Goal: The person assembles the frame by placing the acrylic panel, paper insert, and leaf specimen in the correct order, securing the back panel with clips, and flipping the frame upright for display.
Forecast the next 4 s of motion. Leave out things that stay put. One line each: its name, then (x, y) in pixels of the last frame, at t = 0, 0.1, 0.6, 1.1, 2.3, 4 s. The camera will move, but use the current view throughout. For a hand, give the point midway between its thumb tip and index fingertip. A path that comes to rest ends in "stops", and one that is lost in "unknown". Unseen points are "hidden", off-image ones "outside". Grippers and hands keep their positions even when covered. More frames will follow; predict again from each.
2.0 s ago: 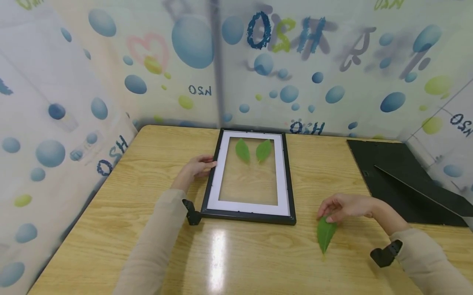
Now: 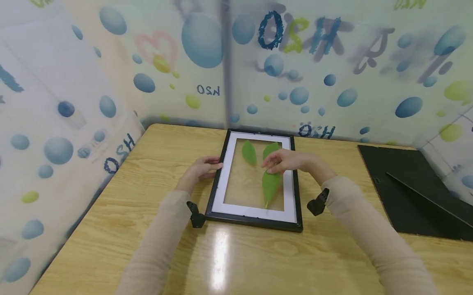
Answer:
large green leaf: (271, 186) (267, 185) (260, 182) stops
right hand: (262, 170) (259, 169) (251, 167) (253, 160) (310, 160) unknown

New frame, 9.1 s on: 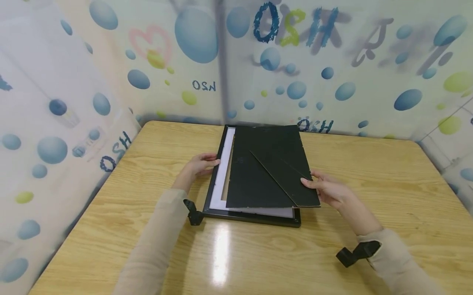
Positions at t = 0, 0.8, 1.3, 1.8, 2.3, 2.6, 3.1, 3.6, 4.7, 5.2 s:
black back panel with stand: (270, 166) (256, 168) stops
left hand: (214, 157) (214, 157) (214, 158) (215, 157) (214, 157) (214, 157) (215, 157) (214, 165) (213, 176) (215, 177)
right hand: (298, 175) (281, 179) (283, 182) (282, 192) (284, 195) (288, 186) (283, 193) (283, 192) (284, 195) (281, 192)

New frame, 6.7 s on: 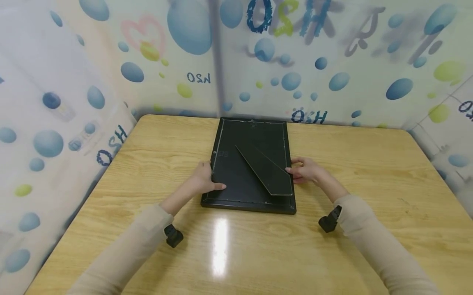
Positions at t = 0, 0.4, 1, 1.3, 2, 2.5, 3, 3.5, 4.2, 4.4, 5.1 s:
black back panel with stand: (251, 162) (252, 163) (253, 163) (264, 161) (264, 161) (264, 162) (264, 162) stops
black picture frame: (251, 164) (252, 165) (253, 165) (264, 163) (264, 163) (264, 163) (264, 164) stops
left hand: (213, 173) (222, 181) (226, 183) (236, 182) (229, 170) (223, 169) (223, 169) (221, 170) stops
right hand: (284, 165) (284, 165) (286, 166) (294, 166) (297, 165) (299, 170) (297, 169) (298, 157) (280, 132) (275, 130) (272, 129)

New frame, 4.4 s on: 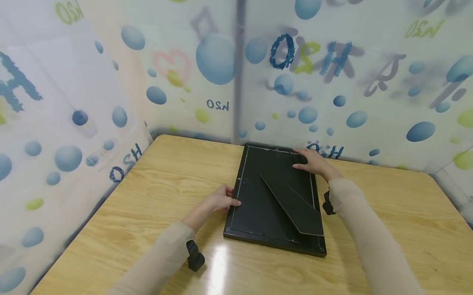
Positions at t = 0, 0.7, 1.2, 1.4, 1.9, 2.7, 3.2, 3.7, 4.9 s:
black back panel with stand: (276, 196) (276, 194) (277, 194) (277, 195) (277, 192) (277, 192) (277, 191) (277, 193) (287, 169)
black picture frame: (276, 197) (276, 196) (277, 196) (277, 196) (277, 193) (277, 194) (277, 193) (277, 195) (287, 170)
left hand: (233, 199) (233, 198) (233, 197) (233, 197) (234, 194) (235, 190) (239, 180) (238, 181) (242, 163)
right hand: (290, 158) (287, 157) (290, 156) (298, 158) (309, 172) (309, 189) (309, 189) (307, 189) (325, 170)

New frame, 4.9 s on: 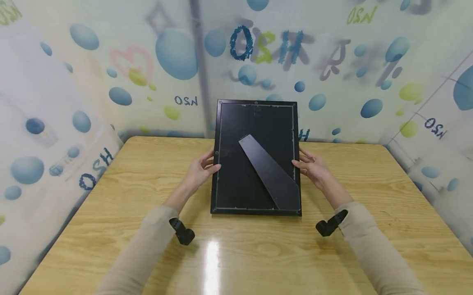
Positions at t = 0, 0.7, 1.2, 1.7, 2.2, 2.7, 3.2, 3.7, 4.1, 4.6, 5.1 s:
black back panel with stand: (256, 157) (258, 147) (261, 141) (263, 136) (264, 132) (264, 129) (264, 126) stops
black picture frame: (256, 157) (258, 146) (261, 139) (263, 134) (264, 128) (264, 126) (264, 122) stops
left hand: (214, 155) (213, 149) (213, 147) (213, 144) (215, 139) (216, 135) (217, 131) stops
right hand: (291, 153) (295, 148) (299, 145) (300, 140) (300, 137) (299, 133) (299, 132) (297, 142) (295, 151) (281, 153) (277, 156)

